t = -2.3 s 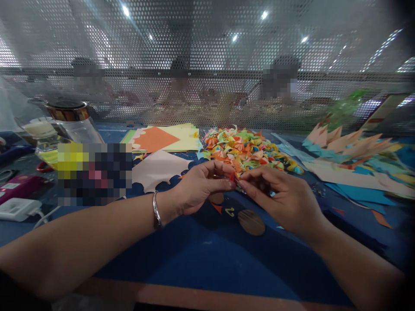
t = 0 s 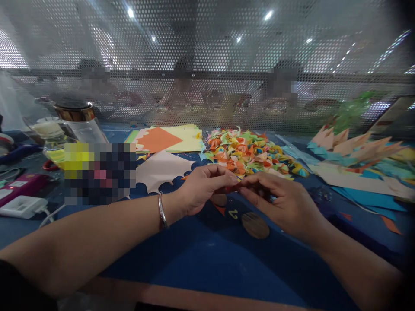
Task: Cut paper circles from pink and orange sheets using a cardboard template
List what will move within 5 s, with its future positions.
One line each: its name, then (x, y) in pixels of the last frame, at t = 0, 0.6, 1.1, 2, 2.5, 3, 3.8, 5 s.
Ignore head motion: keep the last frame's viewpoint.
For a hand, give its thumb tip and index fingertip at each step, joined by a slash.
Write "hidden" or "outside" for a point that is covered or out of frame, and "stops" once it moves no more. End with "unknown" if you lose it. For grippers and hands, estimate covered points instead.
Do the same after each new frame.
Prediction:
small folded orange paper flower: (238, 184) (240, 183) (239, 183) (239, 186) (239, 187) (241, 188) (242, 188) (239, 193)
left hand: (245, 181)/(233, 182) (249, 188)/(233, 181) (252, 196)/(235, 185) (249, 199)/(236, 189) (246, 198)/(235, 189) (249, 201)/(238, 191) (253, 204)/(237, 189) (245, 206)/(236, 188)
right hand: (239, 190)/(238, 191) (240, 191)/(238, 192) (242, 185)/(241, 191) (244, 187)/(243, 197) (242, 186)/(242, 198) (243, 188)/(246, 199) (243, 189)/(246, 201) (241, 195)/(246, 205)

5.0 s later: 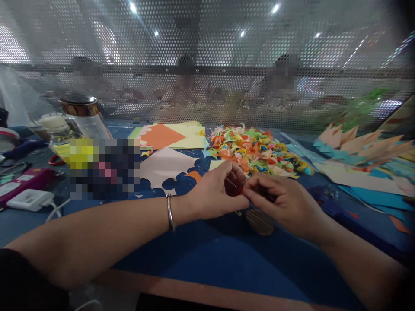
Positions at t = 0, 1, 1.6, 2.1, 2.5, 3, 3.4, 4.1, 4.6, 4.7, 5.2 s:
small folded orange paper flower: (244, 189) (241, 185) (247, 186) (244, 187) (244, 186) (244, 186) (242, 191) (240, 201) (248, 184) stops
left hand: (249, 203)/(241, 184) (245, 195)/(235, 183) (255, 195)/(243, 185) (254, 200)/(239, 186) (246, 191)/(239, 187) (246, 186)/(238, 178) (244, 185)/(236, 183) (243, 190)/(240, 191) (227, 174)/(233, 175) (228, 177)/(237, 181) (231, 178)/(242, 182)
right hand: (245, 191)/(250, 201) (246, 190)/(243, 194) (249, 187)/(250, 194) (246, 189)/(244, 190) (246, 189)/(244, 191) (250, 188)/(246, 192) (247, 194)/(244, 199) (245, 201)/(237, 202) (249, 186)/(248, 185) stops

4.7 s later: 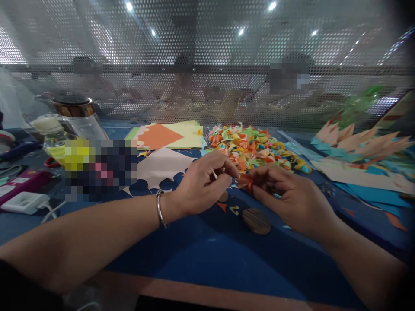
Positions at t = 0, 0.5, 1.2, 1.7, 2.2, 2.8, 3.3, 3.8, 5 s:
left hand: (224, 177)/(233, 181) (227, 177)/(238, 181) (230, 180)/(241, 185) (246, 188)/(237, 184) (248, 188)/(237, 182) (234, 187)/(234, 189) (235, 190)/(236, 188) (236, 193)/(234, 186) (245, 192)/(231, 185)
right hand: (246, 184)/(246, 184) (248, 184)/(246, 184) (246, 184)/(246, 185) (244, 184)/(245, 185) (244, 185)/(245, 185) (245, 187)/(243, 186) (243, 189)/(241, 191) (242, 189)/(240, 191) (242, 186)/(237, 183)

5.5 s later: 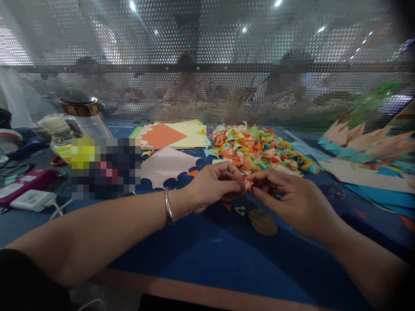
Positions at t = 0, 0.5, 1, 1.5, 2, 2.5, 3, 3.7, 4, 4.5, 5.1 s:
left hand: (249, 191)/(238, 183) (236, 190)/(242, 191) (237, 192)/(237, 192) (233, 190)/(239, 193) (237, 193)/(237, 192) (238, 195)/(236, 192) (234, 191)/(241, 191) (234, 190)/(238, 193) (237, 190)/(241, 183) (240, 193)/(241, 185) (239, 184)/(238, 180)

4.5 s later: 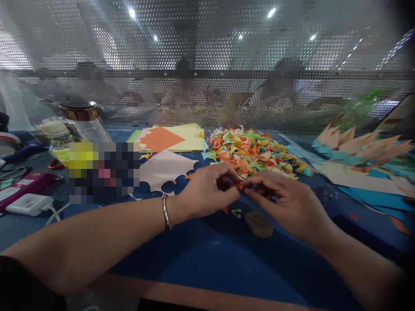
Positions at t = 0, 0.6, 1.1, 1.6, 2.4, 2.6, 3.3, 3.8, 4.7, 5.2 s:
left hand: (237, 195)/(238, 188) (236, 187)/(234, 183) (245, 195)/(238, 184) (254, 194)/(241, 185) (236, 197)/(238, 190) (237, 194)/(238, 191) (236, 195)/(234, 192) (242, 194)/(233, 188) (246, 193)/(236, 188) (234, 194)/(235, 197)

